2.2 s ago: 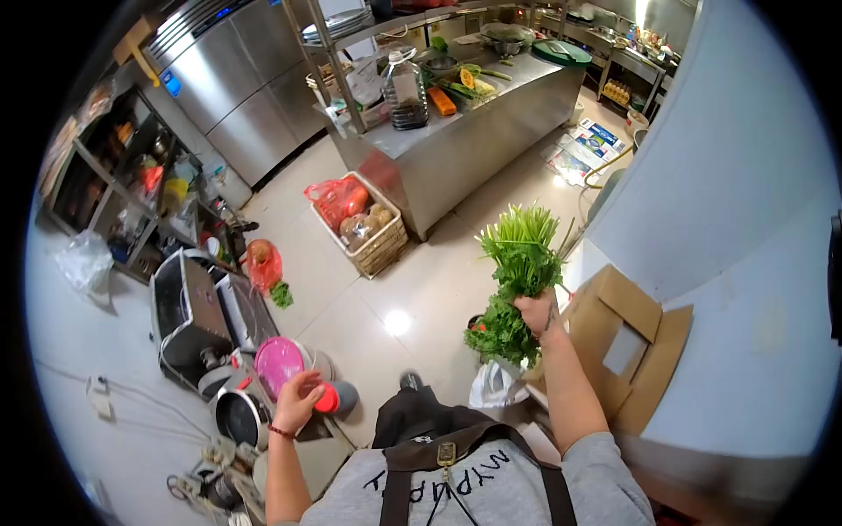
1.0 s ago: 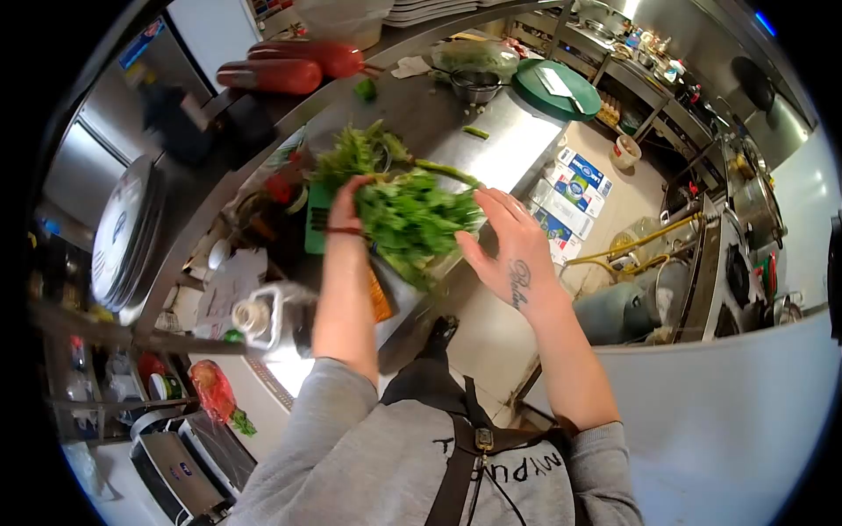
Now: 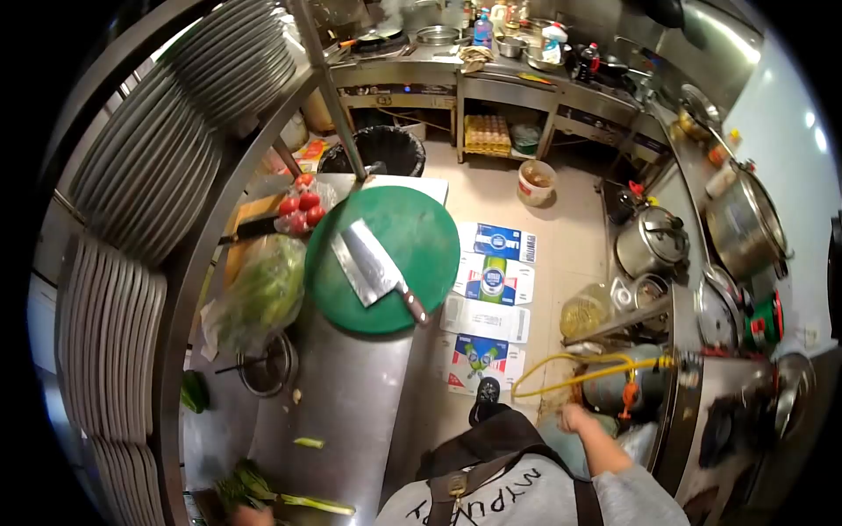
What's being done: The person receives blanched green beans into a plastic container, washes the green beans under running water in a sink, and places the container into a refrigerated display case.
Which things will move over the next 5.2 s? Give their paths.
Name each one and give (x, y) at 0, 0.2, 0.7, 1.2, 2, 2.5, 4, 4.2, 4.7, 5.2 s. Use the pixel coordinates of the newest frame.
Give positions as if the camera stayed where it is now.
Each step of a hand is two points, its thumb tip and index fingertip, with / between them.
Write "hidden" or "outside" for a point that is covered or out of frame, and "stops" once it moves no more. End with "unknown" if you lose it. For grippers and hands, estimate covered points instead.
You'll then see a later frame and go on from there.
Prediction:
metal ladle with wooden handle: hidden hidden (380, 40) (380, 40) (380, 40) (380, 40) (436, 62) hidden hidden hidden
left hand: (271, 508)/(234, 500) (379, 409)/(368, 387) (464, 115)/(456, 106) (438, 89)/(435, 91) (355, 98)/(361, 101) (358, 103)/(360, 103) (432, 105)/(426, 104) (464, 144)/(457, 149) (558, 228)/(559, 235) (539, 361)/(549, 363)
right hand: (558, 421)/(558, 413) (548, 272)/(546, 270) (614, 216)/(619, 221) (527, 130)/(530, 133) (412, 108)/(411, 108) (418, 98)/(415, 99) (429, 76)/(431, 76) (422, 74)/(425, 76) (421, 126)/(419, 127) (457, 283)/(456, 289)

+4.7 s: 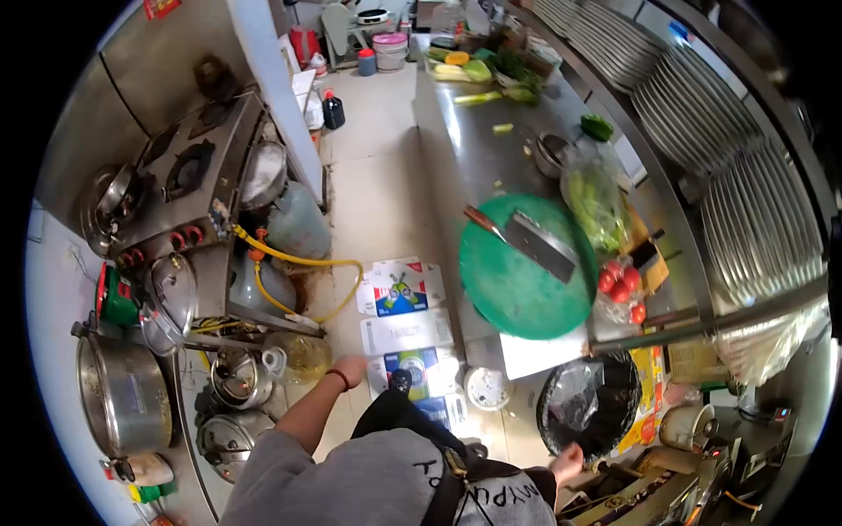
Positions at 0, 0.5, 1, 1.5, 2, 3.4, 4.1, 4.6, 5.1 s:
red door curtain: hidden hidden hidden hidden hidden (167, 34) (117, 89) (89, 112) hidden
left hand: (368, 373)/(365, 370) (369, 202)/(359, 209) (317, 140)/(316, 138) (338, 40)/(338, 40) (317, 37)/(317, 38) (187, 41)/(181, 42) (126, 87)/(122, 86) (96, 116)/(93, 119) (85, 188)/(82, 192)
right hand: (574, 448)/(575, 446) (462, 206)/(461, 209) (373, 50)/(367, 46) (395, 22)/(390, 19) outside (238, 42)/(236, 44) (147, 104)/(144, 107) (113, 142)/(112, 146) (92, 190)/(92, 193)

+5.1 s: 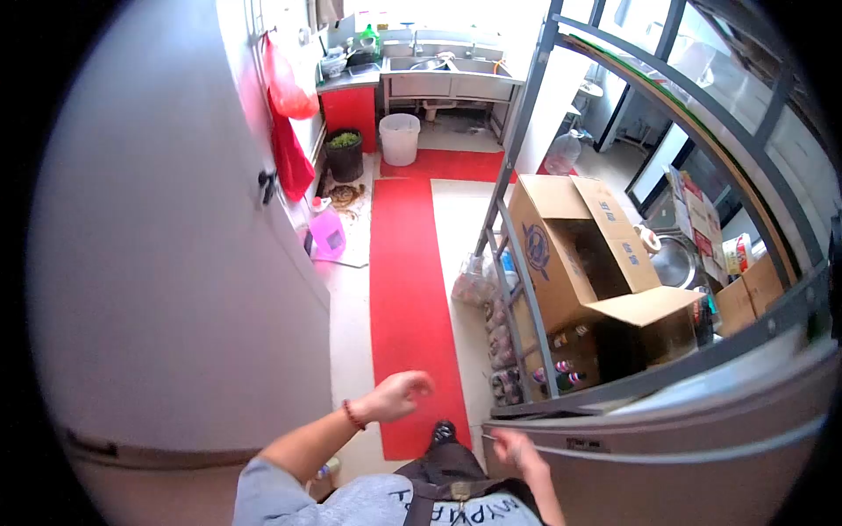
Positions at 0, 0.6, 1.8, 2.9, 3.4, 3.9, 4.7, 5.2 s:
clear plastic container: hidden (363, 71) (363, 71) (420, 59) (369, 180) (422, 258) (455, 486) outside
left hand: (411, 403)/(432, 391) (320, 251)/(324, 240) (382, 78)/(382, 80) (405, 51)/(402, 47) (403, 118)/(398, 123) (431, 179)/(433, 188) (492, 470)/(488, 469) outside
right hand: (498, 445)/(496, 438) (443, 228)/(439, 229) (457, 109)/(457, 112) (402, 48)/(396, 52) (395, 82)/(397, 84) (319, 178)/(316, 178) outside unknown

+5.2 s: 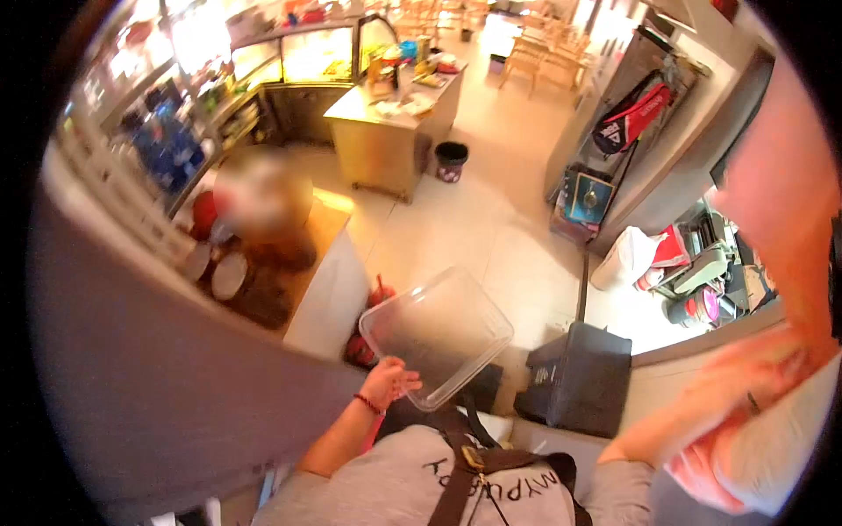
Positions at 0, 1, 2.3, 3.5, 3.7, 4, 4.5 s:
clear plastic container: (435, 337) (592, 220) hidden (739, 479) (726, 510) outside outside
left hand: (399, 369)/(397, 362) (574, 213)/(574, 211) (746, 297)/(746, 299) (756, 461)/(755, 464) (746, 494)/(744, 495) outside unknown
right hand: (745, 334)/(757, 319) (679, 246)/(683, 239) (789, 258)/(790, 258) (726, 460)/(724, 460) (721, 456)/(719, 456) outside outside

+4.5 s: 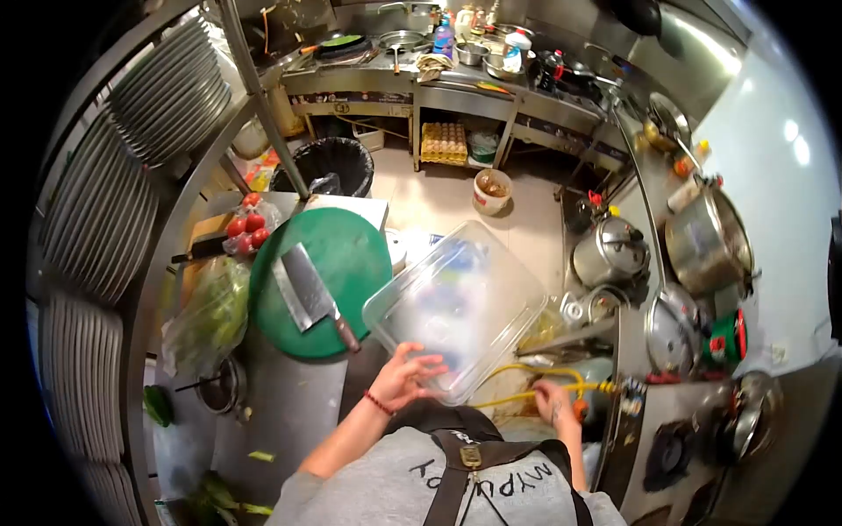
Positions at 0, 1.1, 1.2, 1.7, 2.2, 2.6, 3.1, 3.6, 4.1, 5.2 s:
clear plastic container: (455, 310) (361, 107) (362, 89) (369, 59) (389, 42) (423, 42) (398, 50) (342, 61) (297, 71) (266, 47)
long-handled mesh strainer: (668, 118) (668, 118) (668, 118) (668, 118) (668, 118) (668, 118) (691, 82) outside (365, 2) (340, 32)
left hand: (422, 366)/(421, 348) (363, 117)/(369, 121) (361, 105)/(367, 110) (371, 76)/(375, 79) (396, 58)/(399, 60) (436, 55)/(432, 61) (413, 66)/(411, 67) (352, 75)/(346, 76) (308, 74)/(302, 78) (264, 54)/(263, 54)
right hand: (537, 392)/(536, 385) (528, 141)/(521, 141) (537, 142)/(532, 143) (592, 133)/(591, 134) (710, 169)/(715, 176) (692, 159)/(700, 166) (690, 121)/(694, 132) (534, 8)/(531, 7) (378, 13)/(377, 16) (340, 37)/(342, 41)

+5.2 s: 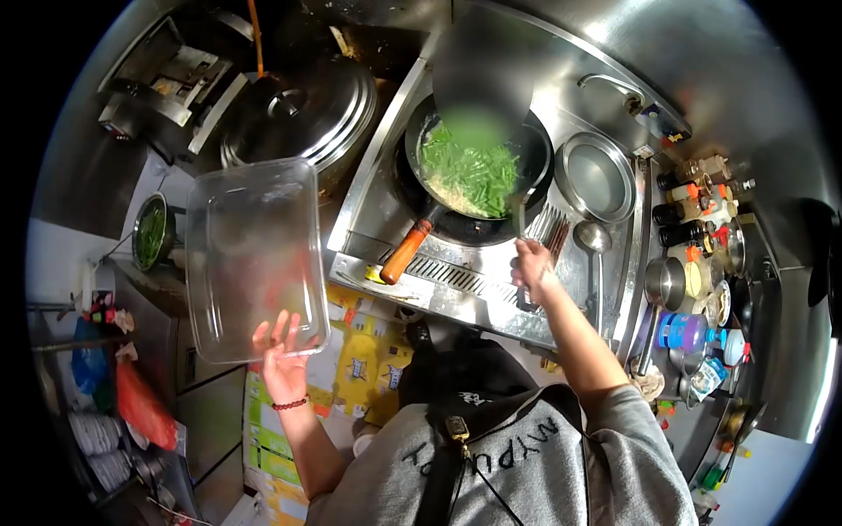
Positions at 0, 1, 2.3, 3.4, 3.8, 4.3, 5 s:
clear plastic container: (257, 259) (364, 143) (307, 224) (349, 178) (288, 237) (279, 255) (289, 258)
long-handled mesh strainer: (489, 131) (535, 134) (465, 148) (535, 116) (521, 127) (488, 156) (467, 164)
green beans: (471, 171) (520, 132) (303, 219) (343, 180) (284, 237) (277, 257) (286, 257)
left hand: (278, 348)/(266, 323) (373, 221)/(345, 201) (319, 307)/(307, 286) (351, 254)/(350, 239) (306, 317)/(300, 297) (300, 336)/(293, 318) (308, 342)/(302, 325)
right hand: (521, 237)/(519, 241) (567, 242)/(555, 240) (504, 228)/(497, 229) (551, 219)/(558, 209) (556, 223)/(550, 223) (541, 233)/(534, 234) (516, 243)/(507, 245)

